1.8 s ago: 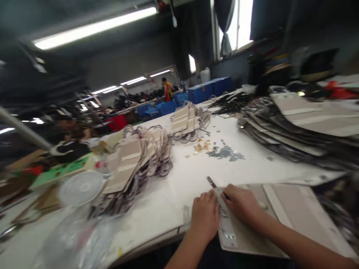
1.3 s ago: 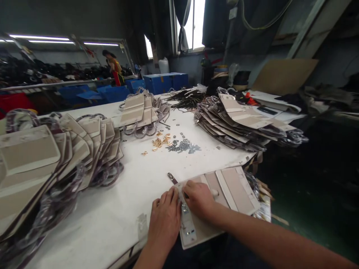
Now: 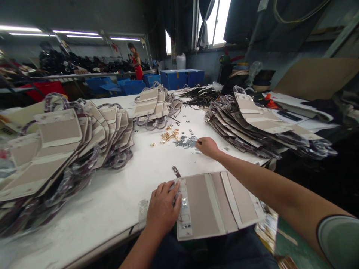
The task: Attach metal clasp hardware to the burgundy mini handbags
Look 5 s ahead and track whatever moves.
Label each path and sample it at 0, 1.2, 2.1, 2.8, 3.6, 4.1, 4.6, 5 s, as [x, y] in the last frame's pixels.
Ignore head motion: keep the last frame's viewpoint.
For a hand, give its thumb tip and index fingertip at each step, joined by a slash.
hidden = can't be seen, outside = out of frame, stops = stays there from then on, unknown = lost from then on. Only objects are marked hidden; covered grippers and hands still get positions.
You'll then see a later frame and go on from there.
unfolded mini handbag panel with beige lining: [218, 203] [216, 210] [212, 209] [209, 197] [217, 204] [212, 205] [212, 208] [213, 211]
hand tool with wrapped handle: hidden hidden hidden hidden [201, 160] [193, 171] [181, 172] [174, 172]
left hand: [178, 195]/[179, 182] [178, 199]/[176, 185] [179, 199]/[176, 183] [184, 196]/[180, 196] [181, 182]/[181, 181] [180, 181]/[181, 180] [181, 183]/[178, 184] [178, 187]/[176, 187]
right hand: [198, 145]/[196, 148] [180, 185]/[176, 188] [185, 190]/[182, 191] [188, 194]/[183, 201] [187, 161]/[188, 167] [201, 147]/[202, 158] [169, 160]/[176, 171] [160, 162]/[171, 171]

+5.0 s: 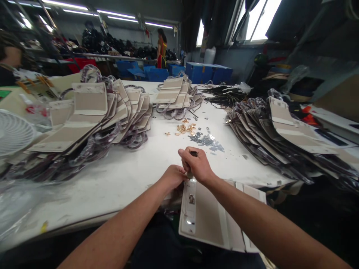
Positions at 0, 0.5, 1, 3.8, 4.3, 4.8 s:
unfolded mini handbag panel with beige lining: [221, 215] [219, 219] [217, 223] outside [317, 115] [317, 115]
unfolded mini handbag panel with beige lining: [81, 120] [81, 120] [81, 120] [81, 120] [81, 120] [71, 119]
hand tool with wrapped handle: [191, 164] hidden hidden outside [207, 159] [207, 173]

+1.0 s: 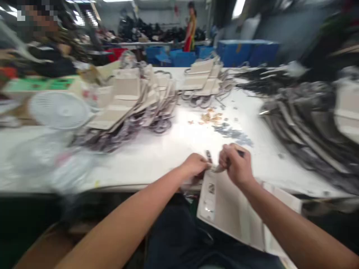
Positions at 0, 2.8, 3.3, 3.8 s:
unfolded mini handbag panel with beige lining: [244, 213] outside outside outside
hand tool with wrapped handle: hidden hidden [240, 149] [237, 164]

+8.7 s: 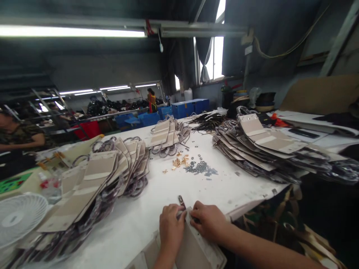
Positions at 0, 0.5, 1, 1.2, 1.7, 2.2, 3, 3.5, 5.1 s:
unfolded mini handbag panel with beige lining: [182, 253] [186, 236] [187, 237] [192, 243] [188, 233] [181, 250] outside outside [183, 233]
hand tool with wrapped handle: hidden hidden hidden hidden hidden [214, 179] [191, 208] [193, 209] hidden
left hand: [182, 211]/[184, 210] [187, 233]/[185, 220] [187, 232]/[186, 217] [186, 232]/[186, 215] [182, 234]/[185, 217] unknown
right hand: [193, 221]/[194, 220] [193, 228]/[190, 226] [192, 227]/[189, 223] [192, 226]/[191, 219] [211, 177]/[210, 180] [211, 180]/[209, 182] [192, 215]/[188, 217] [190, 215]/[188, 213] [190, 168]/[188, 169]

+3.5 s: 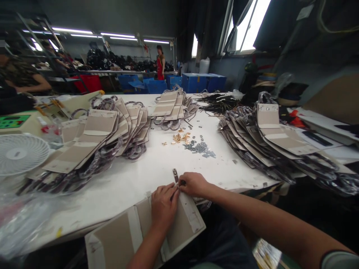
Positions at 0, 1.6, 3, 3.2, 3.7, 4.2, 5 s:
unfolded mini handbag panel with beige lining: [145, 233] [171, 200] [144, 237] stops
hand tool with wrapped handle: [184, 183] hidden [193, 201] [193, 200] [193, 199] [195, 198] [180, 184]
right hand: [181, 187]/[178, 185] [189, 146]/[186, 147] [187, 206]/[183, 204] [187, 206]/[183, 204] [187, 203]/[184, 202] [187, 200]/[185, 198] [184, 165]/[188, 177]

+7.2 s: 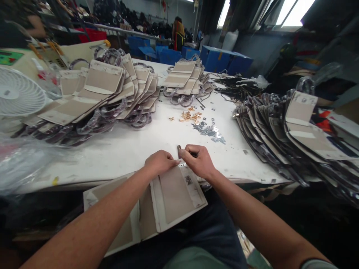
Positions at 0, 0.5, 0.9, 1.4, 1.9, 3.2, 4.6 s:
unfolded mini handbag panel with beige lining: [146, 205] [148, 203] [144, 204] [143, 203] [143, 199] [141, 199] [138, 202]
hand tool with wrapped handle: [191, 155] [194, 164] [194, 165] [198, 165] [197, 172] [198, 171] [215, 183]
left hand: [179, 161]/[172, 166] [181, 167]/[176, 160] [184, 213]/[191, 188] [180, 210]/[192, 187] [180, 209]/[192, 186] [183, 210]/[191, 185] [179, 214]/[191, 188]
right hand: [179, 151]/[186, 162] [188, 172]/[188, 168] [189, 173]/[189, 168] [191, 173]/[190, 169] [192, 177]/[189, 175] [208, 150]/[205, 162] [210, 166]/[213, 185]

